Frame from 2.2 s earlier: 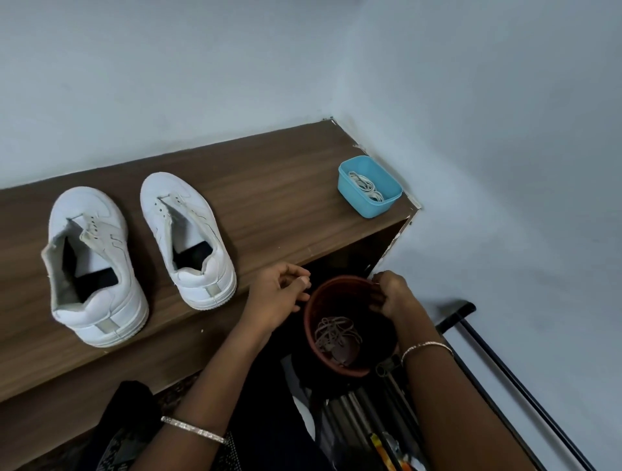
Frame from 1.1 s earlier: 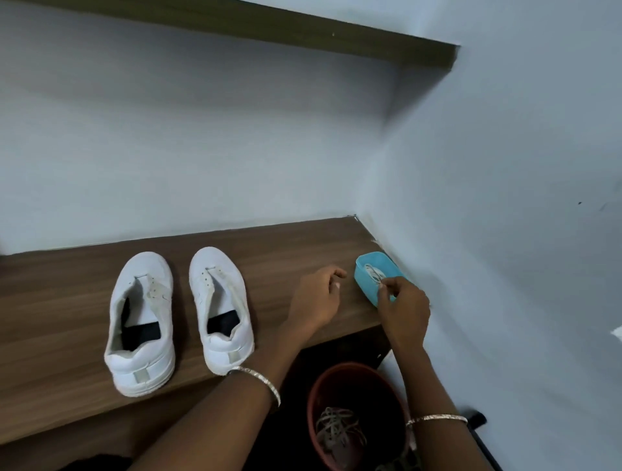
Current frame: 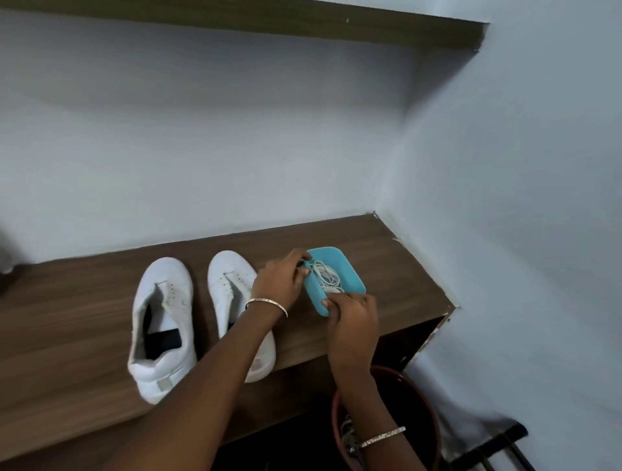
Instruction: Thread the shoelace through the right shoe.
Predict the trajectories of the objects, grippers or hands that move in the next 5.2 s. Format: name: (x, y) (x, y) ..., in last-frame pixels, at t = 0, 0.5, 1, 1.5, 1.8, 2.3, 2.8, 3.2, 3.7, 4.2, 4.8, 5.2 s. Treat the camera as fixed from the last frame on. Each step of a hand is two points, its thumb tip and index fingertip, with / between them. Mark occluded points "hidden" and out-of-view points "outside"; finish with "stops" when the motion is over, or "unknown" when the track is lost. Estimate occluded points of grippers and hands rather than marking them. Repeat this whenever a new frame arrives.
small blue plastic tub: (331, 280) (301, 301) (309, 301) stops
white shoelace: (327, 277) (295, 300) (292, 299) (290, 294) (295, 244) (250, 252) (236, 263) (259, 268) (255, 278) (248, 302) (264, 310) (249, 279)
white sneaker: (238, 306) (238, 306) (238, 306) (238, 306) (238, 306) (238, 306) (238, 306) (238, 306) (238, 306) (238, 306) (235, 319) (235, 319)
left hand: (306, 267)/(308, 257) (260, 281)/(269, 275) (236, 287)/(246, 281) (236, 292)/(245, 286) (240, 283)/(246, 279) (219, 273)/(236, 269) (210, 276)/(214, 269) (195, 276)/(198, 270) (192, 271)/(195, 264) (210, 274)/(208, 273) (226, 290)/(220, 295) (215, 299)/(218, 302)
right hand: (327, 301)/(331, 293) (294, 329)/(294, 327) (298, 290)/(302, 289) (298, 284)/(303, 283) (297, 242)/(294, 246) (251, 251)/(245, 250) (228, 270)/(228, 267) (258, 260)/(261, 262) (264, 272)/(257, 254) (236, 269)/(235, 275) (241, 278)/(242, 270) (243, 274)/(236, 269)

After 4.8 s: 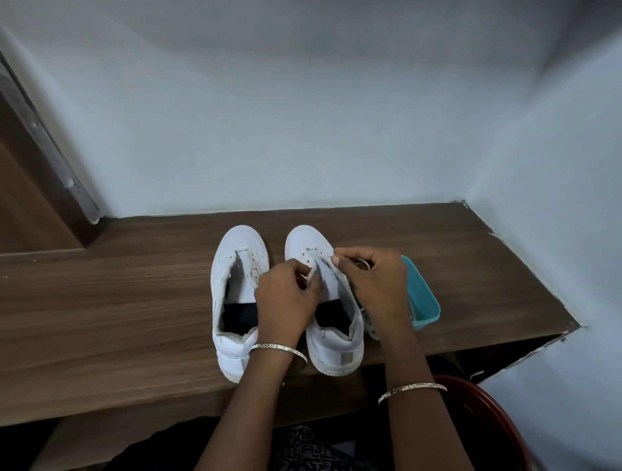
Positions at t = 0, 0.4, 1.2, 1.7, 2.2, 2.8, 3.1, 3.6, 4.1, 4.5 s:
white shoelace: (364, 296) (350, 258) (321, 256) (319, 260) (318, 261) (319, 260) (314, 261) (317, 263) (322, 258) (327, 258)
left hand: (319, 268)/(311, 272) (306, 276)/(308, 279) (308, 269)/(311, 254) (294, 271)/(304, 253) (301, 269)/(306, 255) (310, 269)/(312, 257) (313, 266)/(311, 256) (303, 259)/(311, 248) (251, 240)/(263, 245) (230, 222)/(240, 226)
right hand: (337, 256)/(338, 247) (341, 252)/(334, 245) (323, 256)/(321, 255) (328, 262)/(324, 264) (324, 262)/(322, 267) (324, 262)/(322, 264) (318, 262)/(316, 263) (319, 263)/(315, 263) (338, 263)/(340, 260) (358, 256)/(359, 253)

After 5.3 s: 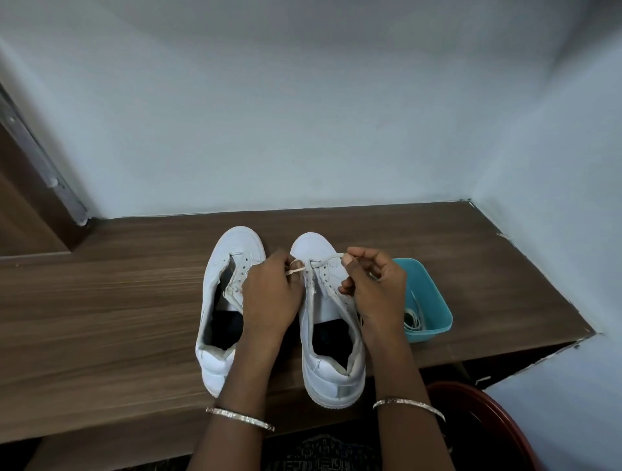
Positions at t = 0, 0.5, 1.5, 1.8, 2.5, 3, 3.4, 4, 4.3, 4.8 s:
white shoelace: (323, 263) (315, 263) (324, 253) (323, 258) (323, 211) (339, 233) (314, 248) (341, 243) (347, 254) (287, 253)
left hand: (294, 264)/(294, 269) (209, 203)/(219, 210) (279, 210)/(277, 238) (295, 181)/(292, 206) (270, 206)/(265, 230) (262, 190)/(264, 209) (268, 41)/(288, 73) (333, 207)/(332, 225) (329, 219)/(326, 200) (183, 223)/(198, 236)
right hand: (346, 256)/(349, 254) (358, 255)/(362, 243) (380, 219)/(378, 207) (349, 210)/(356, 212) (389, 214)/(387, 204) (457, 195)/(453, 192) (356, 193)/(361, 184) (337, 219)/(327, 202) (332, 226)/(329, 223) (373, 255)/(373, 250)

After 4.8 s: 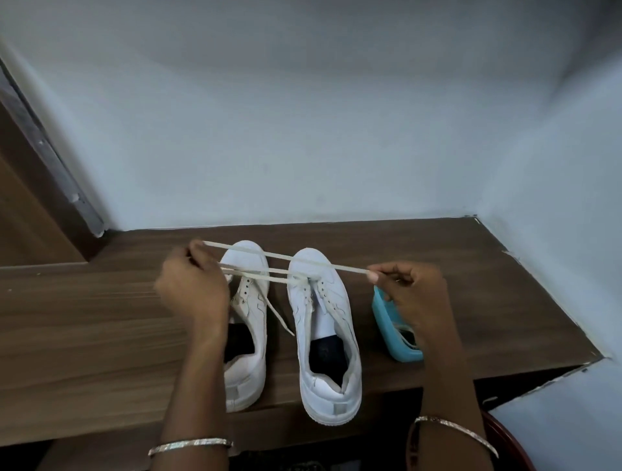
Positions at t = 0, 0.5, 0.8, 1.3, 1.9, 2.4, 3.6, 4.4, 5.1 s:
white shoelace: (287, 270) (281, 269) (264, 265) (309, 275) (260, 271) (262, 270) (319, 279) (333, 278) (312, 278)
left hand: (189, 241)/(203, 253) (195, 207)/(184, 197) (325, 260)/(337, 249) (303, 267)/(307, 261) (317, 279)/(318, 277) (318, 286)/(319, 284) (321, 279)/(313, 266) (264, 275)/(277, 261) (259, 261)/(276, 247)
right hand: (370, 274)/(370, 269) (343, 255)/(345, 251) (328, 281)/(317, 275) (319, 283)/(327, 267) (331, 283)/(329, 287) (333, 288)/(329, 290) (328, 277)/(327, 279) (474, 262)/(472, 260) (342, 271)/(338, 272)

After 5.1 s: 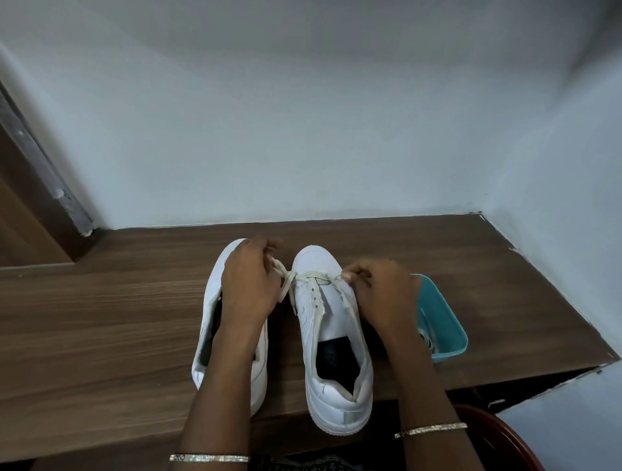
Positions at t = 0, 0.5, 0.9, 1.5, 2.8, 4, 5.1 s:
white shoelace: (316, 278) (346, 278) (335, 279) (335, 279) (323, 281) (332, 279) (398, 139)
left hand: (258, 260)/(277, 245) (262, 268)/(281, 250) (299, 276)/(304, 271) (302, 277)/(298, 277) (276, 229)/(270, 240) (244, 74)/(260, 70) outside
right hand: (348, 270)/(343, 271) (500, 278)/(498, 276) (342, 276)/(336, 267) (366, 269)/(361, 272) (334, 282)/(341, 279) (507, 126)/(488, 114) outside

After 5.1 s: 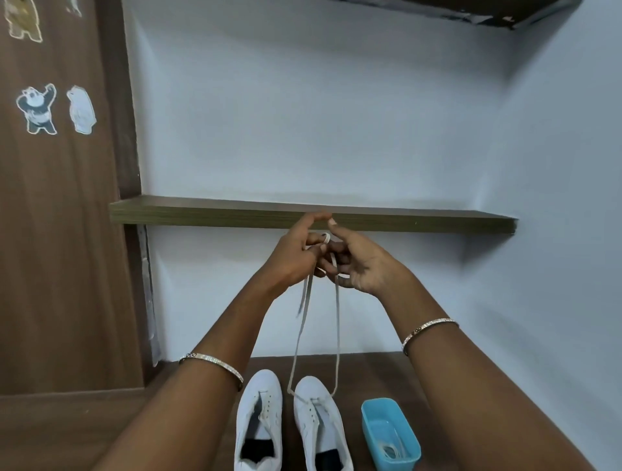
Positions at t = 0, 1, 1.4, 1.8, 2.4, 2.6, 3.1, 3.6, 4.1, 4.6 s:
white shoelace: (336, 335) (325, 345) (331, 337) (329, 339) (327, 345) (320, 335) (310, 316) (304, 290) (303, 269) (310, 287)
white sneaker: (322, 432) (322, 432) (322, 432) (322, 432) (322, 432) (322, 432) (322, 432) (318, 449) (317, 424) (321, 424)
left hand: (320, 245)/(332, 215) (278, 232)/(302, 239) (304, 239)/(308, 240) (326, 237)/(325, 241) (330, 241)/(332, 246) (328, 234)/(334, 238) (308, 211)/(314, 210) (298, 172)/(303, 173) (298, 131)/(304, 133) (324, 171)/(328, 172)
right hand: (325, 223)/(322, 247) (305, 299)/(298, 288) (333, 252)/(330, 245) (329, 247)/(336, 251) (327, 252)/(332, 256) (316, 256)/(325, 254) (306, 391)/(328, 369) (310, 435)/(313, 406) (302, 432)/(319, 412) (297, 247)/(297, 242)

